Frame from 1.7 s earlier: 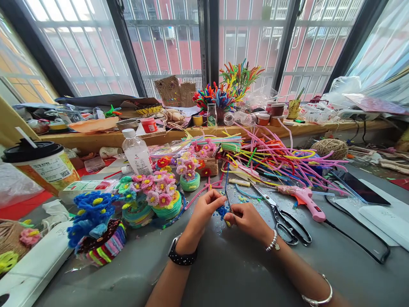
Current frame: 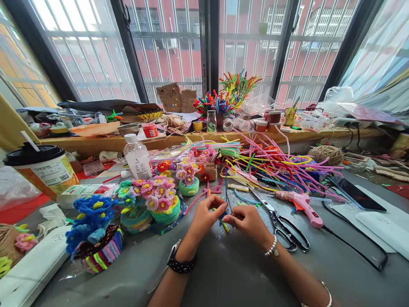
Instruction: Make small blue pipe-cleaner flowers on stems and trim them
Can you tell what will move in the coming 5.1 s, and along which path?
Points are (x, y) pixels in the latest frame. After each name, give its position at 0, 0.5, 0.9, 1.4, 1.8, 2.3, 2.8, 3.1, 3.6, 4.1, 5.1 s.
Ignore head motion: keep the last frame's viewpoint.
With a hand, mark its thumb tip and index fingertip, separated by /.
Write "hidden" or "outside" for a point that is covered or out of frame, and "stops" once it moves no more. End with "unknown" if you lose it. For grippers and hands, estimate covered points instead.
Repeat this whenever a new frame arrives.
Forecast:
small blue pipe-cleaner flower on a stem: (221, 213) (216, 202) (212, 193) (226, 180) (208, 181) (186, 187) (209, 210) (211, 214) (230, 240) (223, 226) (218, 228)
small silver scissors: (229, 206) (240, 195) (243, 199) (240, 198) (234, 202) (235, 198) (247, 195) (249, 194) (250, 194) (236, 204) (231, 205)
left hand: (228, 204)/(225, 207) (215, 200)/(219, 197) (216, 203)/(224, 198) (224, 202)/(226, 198) (221, 196)/(220, 198) (208, 190)/(207, 194) (230, 206)/(228, 206) (233, 209)/(230, 207) (235, 217)/(236, 222) (227, 206)/(227, 210) (226, 206)/(225, 211)
right hand: (222, 216)/(237, 228) (231, 202)/(236, 216) (239, 198)/(237, 214) (229, 209)/(230, 218) (224, 214)/(226, 226) (225, 207)/(230, 223) (239, 195)/(236, 204) (240, 193)/(234, 200) (239, 194)/(235, 203) (240, 201)/(230, 217) (229, 219)/(228, 227)

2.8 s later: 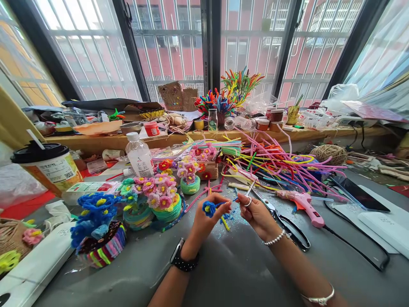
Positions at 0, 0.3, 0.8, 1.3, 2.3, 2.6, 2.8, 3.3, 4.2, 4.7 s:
small blue pipe-cleaner flower on a stem: (210, 208) (212, 212) (231, 238) (224, 224) (218, 226) (218, 225) (217, 225) (214, 228) (215, 228) (215, 232)
small silver scissors: (248, 194) (250, 193) (251, 193) (237, 203) (231, 204) (232, 203) (235, 201) (235, 201) (237, 201) (240, 198)
left hand: (230, 205)/(229, 205) (233, 208)/(231, 206) (235, 215)/(237, 221) (227, 204)/(228, 208) (227, 205)/(226, 210) (226, 203)/(224, 208) (226, 203)/(224, 208) (227, 207)/(223, 213) (228, 207)/(222, 213) (232, 212)/(226, 217)
right hand: (240, 194)/(237, 202) (241, 192)/(235, 199) (240, 193)/(236, 202) (241, 200)/(231, 216) (229, 218)/(228, 225) (225, 212)/(238, 227) (233, 211)/(234, 222) (231, 210)/(233, 224) (238, 209)/(230, 218) (238, 204)/(234, 217)

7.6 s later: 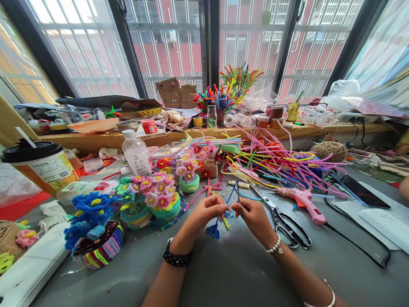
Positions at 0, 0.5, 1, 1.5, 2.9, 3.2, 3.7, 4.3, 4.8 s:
small blue pipe-cleaner flower on a stem: (214, 229) (214, 228) (211, 227) (212, 226) (212, 227) (212, 226) (213, 223) (220, 211) (219, 213)
small silver scissors: (238, 197) (239, 199) (243, 197) (243, 196) (246, 195) (244, 196) (242, 195) (231, 203) (230, 204)
left hand: (227, 206)/(222, 211) (228, 204)/(228, 212) (228, 204)/(230, 213) (228, 204)/(231, 214) (227, 204)/(230, 214) (228, 206)/(230, 215) (228, 204)/(230, 212) (226, 200)/(223, 206) (226, 203)/(220, 208)
right hand: (231, 203)/(238, 219) (237, 204)/(233, 218) (249, 205)/(234, 219) (254, 208)/(235, 221) (257, 206)/(237, 218) (252, 206)/(235, 218) (239, 204)/(240, 218) (228, 215)/(230, 223) (220, 216)/(239, 222)

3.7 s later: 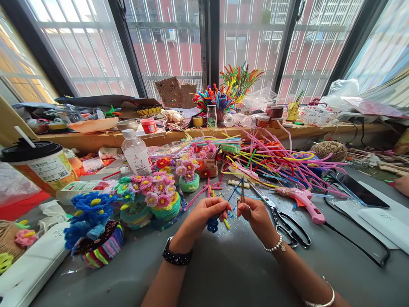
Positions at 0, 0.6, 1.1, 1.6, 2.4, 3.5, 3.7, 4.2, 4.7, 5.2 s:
small blue pipe-cleaner flower on a stem: (213, 223) (220, 211) (219, 212) hidden hidden hidden hidden hidden hidden (202, 162)
small silver scissors: (242, 194) (231, 203) (230, 204) (231, 203) (233, 203) (229, 204) (231, 203) (246, 190) (238, 198) (231, 203)
left hand: (228, 204)/(230, 211) (226, 200)/(223, 206) (226, 202)/(220, 207) (214, 196)/(215, 199) (217, 196)/(219, 195) (221, 197)/(223, 197) (219, 197)/(221, 197) (212, 193)/(212, 195) (213, 194)/(214, 186) (210, 180)/(209, 163)
right hand: (239, 204)/(240, 218) (228, 214)/(230, 223) (220, 215)/(239, 221) (227, 215)/(246, 223) (232, 204)/(246, 216) (223, 219)/(235, 223) (225, 213)/(244, 217) (241, 195)/(254, 208) (232, 210)/(243, 212) (229, 216)/(237, 215)

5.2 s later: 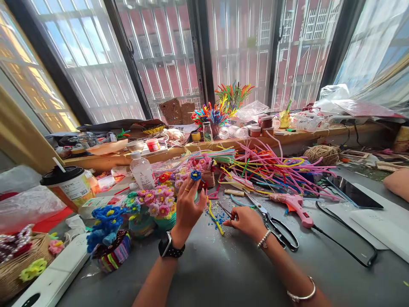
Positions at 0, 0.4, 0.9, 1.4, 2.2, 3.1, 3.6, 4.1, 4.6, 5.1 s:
small blue pipe-cleaner flower on a stem: (196, 176) (197, 158) (200, 160) (189, 157) (196, 160) (190, 158) (193, 158) (195, 158) (193, 155) (197, 163)
left hand: (203, 191)/(202, 176) (209, 174)/(201, 159) (211, 172)/(203, 162) (195, 172)/(195, 155) (201, 174)/(200, 161) (195, 171)/(195, 157) (197, 171)/(197, 162) (200, 168)/(198, 160) (198, 164)/(198, 158) (197, 174)/(201, 168)

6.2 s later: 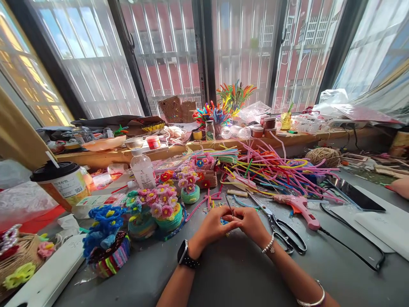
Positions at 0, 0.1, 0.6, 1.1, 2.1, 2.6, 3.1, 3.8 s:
small silver scissors: (229, 205) (228, 204) (218, 197) (214, 202) (221, 210) (221, 212) (224, 210) (224, 210)
left hand: (241, 224)/(237, 219) (240, 223)/(236, 218) (224, 208)/(220, 198) (217, 207)/(211, 209) (222, 218)/(217, 207) (224, 218)/(218, 206) (223, 198)/(220, 188) (236, 174)/(228, 162)
right hand: (225, 216)/(233, 227) (225, 216)/(233, 227) (231, 206)/(231, 212) (238, 191)/(237, 194) (229, 163)/(231, 162) (233, 161)/(233, 162) stops

